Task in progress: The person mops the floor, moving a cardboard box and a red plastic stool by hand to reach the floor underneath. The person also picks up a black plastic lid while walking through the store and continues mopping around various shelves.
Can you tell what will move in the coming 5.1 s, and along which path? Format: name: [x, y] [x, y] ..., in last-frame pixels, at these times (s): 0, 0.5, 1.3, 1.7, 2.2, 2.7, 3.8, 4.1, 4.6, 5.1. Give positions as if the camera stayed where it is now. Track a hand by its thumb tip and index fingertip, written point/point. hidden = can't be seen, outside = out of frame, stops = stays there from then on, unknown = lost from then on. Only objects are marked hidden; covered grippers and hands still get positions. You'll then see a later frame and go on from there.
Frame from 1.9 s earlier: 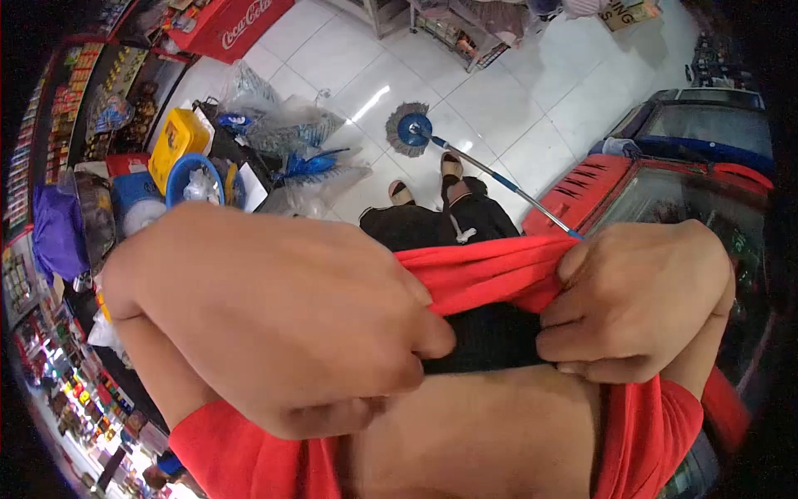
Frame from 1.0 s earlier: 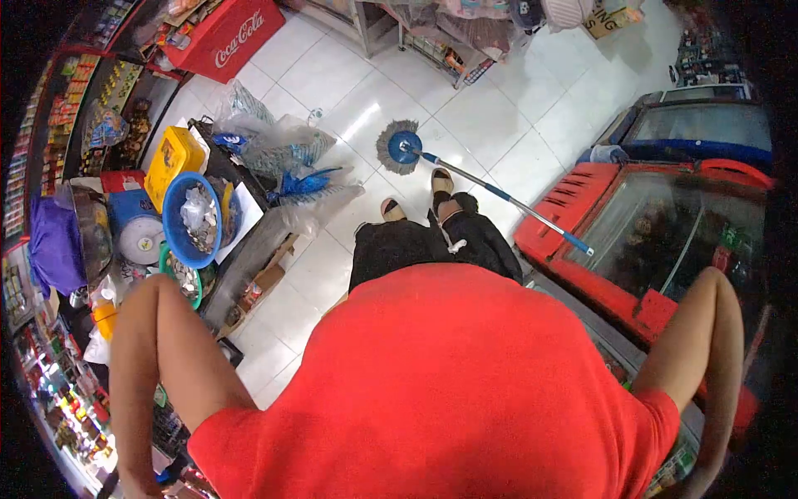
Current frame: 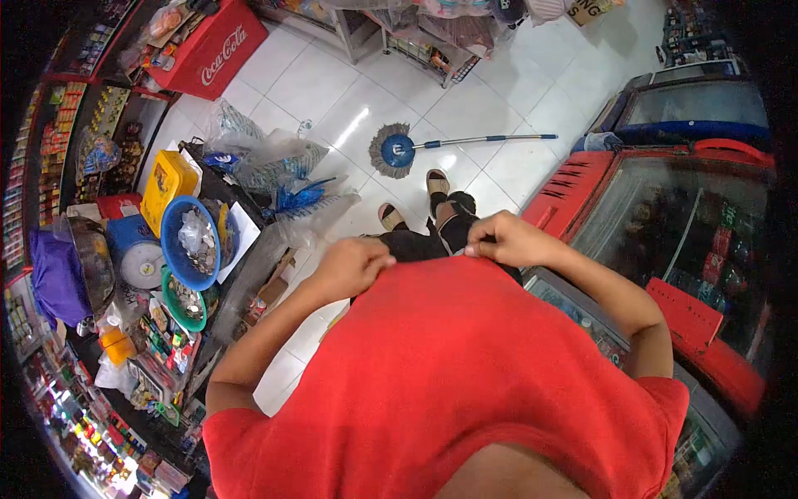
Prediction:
blue spin mop with metal handle: [484, 138] [484, 138] [413, 139] [381, 121] [437, 136] [361, 76] [349, 123] [338, 122] [372, 154] [302, 112]
left hand: [390, 258]/[379, 260] [405, 174]/[402, 176] [412, 198]/[408, 196] [420, 207]/[418, 205] [499, 178]/[494, 163] [398, 152]/[394, 144] [393, 183]/[387, 179] [370, 181]/[370, 178] [436, 209]/[435, 208] [313, 136]/[310, 130]
right hand: [469, 248]/[474, 245] [488, 188]/[487, 186] [471, 144]/[473, 138] [467, 150]/[467, 145] [581, 213]/[582, 217] [445, 160]/[446, 170] [433, 194]/[431, 195] [411, 191]/[408, 194] [476, 219]/[477, 222] [340, 133]/[336, 137]

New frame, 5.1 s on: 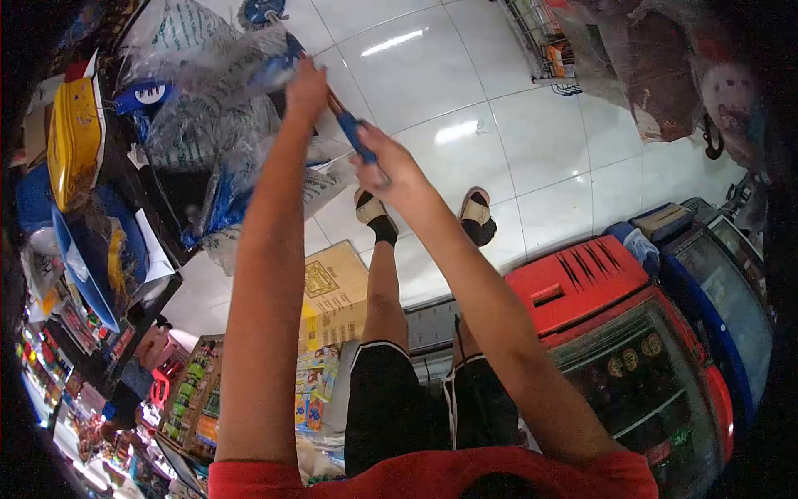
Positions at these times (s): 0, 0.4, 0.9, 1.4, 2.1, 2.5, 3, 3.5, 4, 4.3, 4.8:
blue spin mop with metal handle: [299, 56] [473, 221] [378, 68] [431, 186] [297, 34] [368, 109] [481, 222] [498, 132] [564, 271] [569, 159] [562, 273]
left hand: [322, 80]/[322, 66] [534, 327]/[533, 325] [403, 126]/[405, 110] [474, 260]/[467, 257] [308, 64]/[307, 50] [412, 175]/[406, 156] [507, 317]/[500, 314] [508, 217]/[509, 211] [545, 347]/[545, 343] [539, 221]/[541, 220] [544, 344]/[544, 339]
right hand: [363, 127]/[354, 123] [550, 405]/[537, 398] [447, 204]/[441, 216] [523, 343]/[512, 350] [343, 105]/[337, 112] [463, 253]/[450, 241] [520, 408]/[509, 414] [542, 306]/[531, 312] [558, 417]/[543, 424] [565, 301]/[550, 303] [576, 405]/[567, 411]

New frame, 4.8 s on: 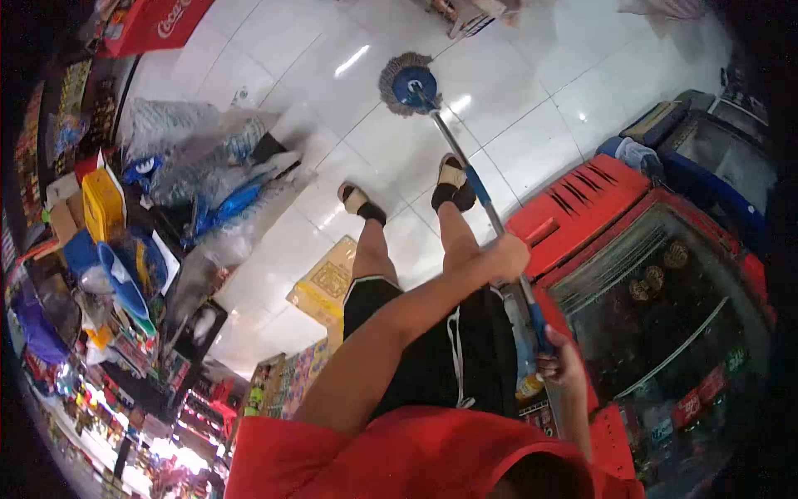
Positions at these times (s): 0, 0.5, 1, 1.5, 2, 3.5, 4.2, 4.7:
blue spin mop with metal handle: [476, 185] [327, 158] [329, 63] [323, 79] [342, 63] stops
left hand: [508, 270]/[506, 265] [412, 176]/[408, 171] [380, 15]/[378, 15] [369, 51]/[359, 23] [335, 166]/[342, 157] [512, 263]/[508, 258] [655, 228]/[655, 206] [644, 106]/[635, 105]
right hand: [552, 330]/[546, 340] [462, 194]/[460, 181] [422, 90]/[414, 84] [457, 171]/[456, 165] [438, 138]/[443, 126] [540, 307]/[536, 288] [653, 236]/[647, 228] [651, 158]/[652, 164]

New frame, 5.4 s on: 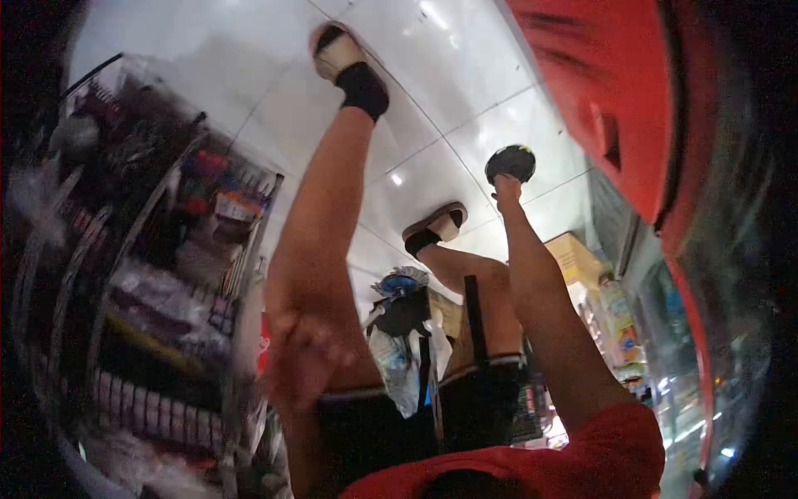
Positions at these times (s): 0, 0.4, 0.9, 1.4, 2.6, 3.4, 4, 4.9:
round black plastic lid: [510, 163] [514, 165] [605, 438] [610, 496] [594, 449] [625, 421] [632, 419] hidden
left hand: [264, 382]/[290, 333] [285, 360]/[299, 324] [509, 440]/[514, 416] [618, 491]/[630, 469] [600, 443]/[600, 436] [627, 409]/[629, 403] [624, 423]/[628, 418] [567, 488]/[573, 481]
right hand: [494, 172]/[497, 170] [496, 157]/[504, 162] [598, 412]/[598, 407] [599, 487]/[602, 480] [585, 443]/[586, 437] [620, 413]/[624, 413] [616, 405]/[618, 401] [567, 473]/[566, 466]

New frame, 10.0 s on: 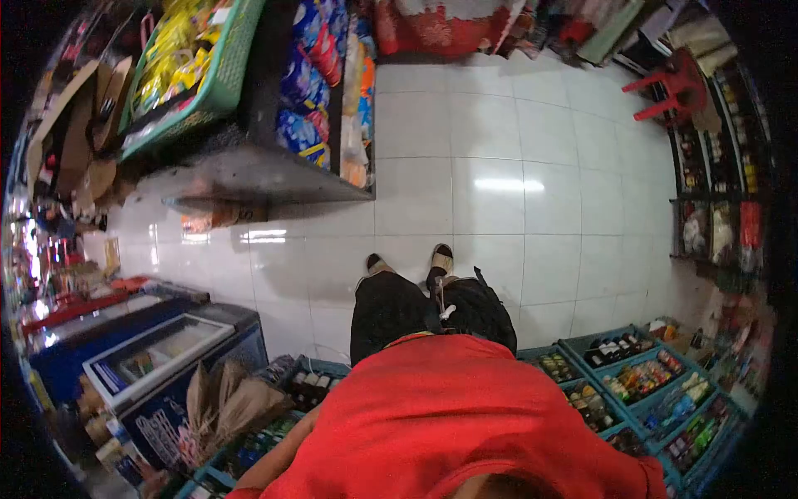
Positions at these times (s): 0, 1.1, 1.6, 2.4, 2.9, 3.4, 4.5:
left hand: [351, 415]/[354, 401] [309, 416]/[315, 409] [182, 380]/[191, 374] [112, 327]/[113, 326] [94, 292]/[94, 290] [82, 276]/[82, 273] [67, 259]/[67, 257]
right hand: [494, 413]/[491, 408] [260, 326]/[274, 313] [153, 297]/[161, 295] [101, 276]/[104, 272] [86, 248]/[88, 245] [79, 242]/[81, 240] [64, 237]/[66, 238]

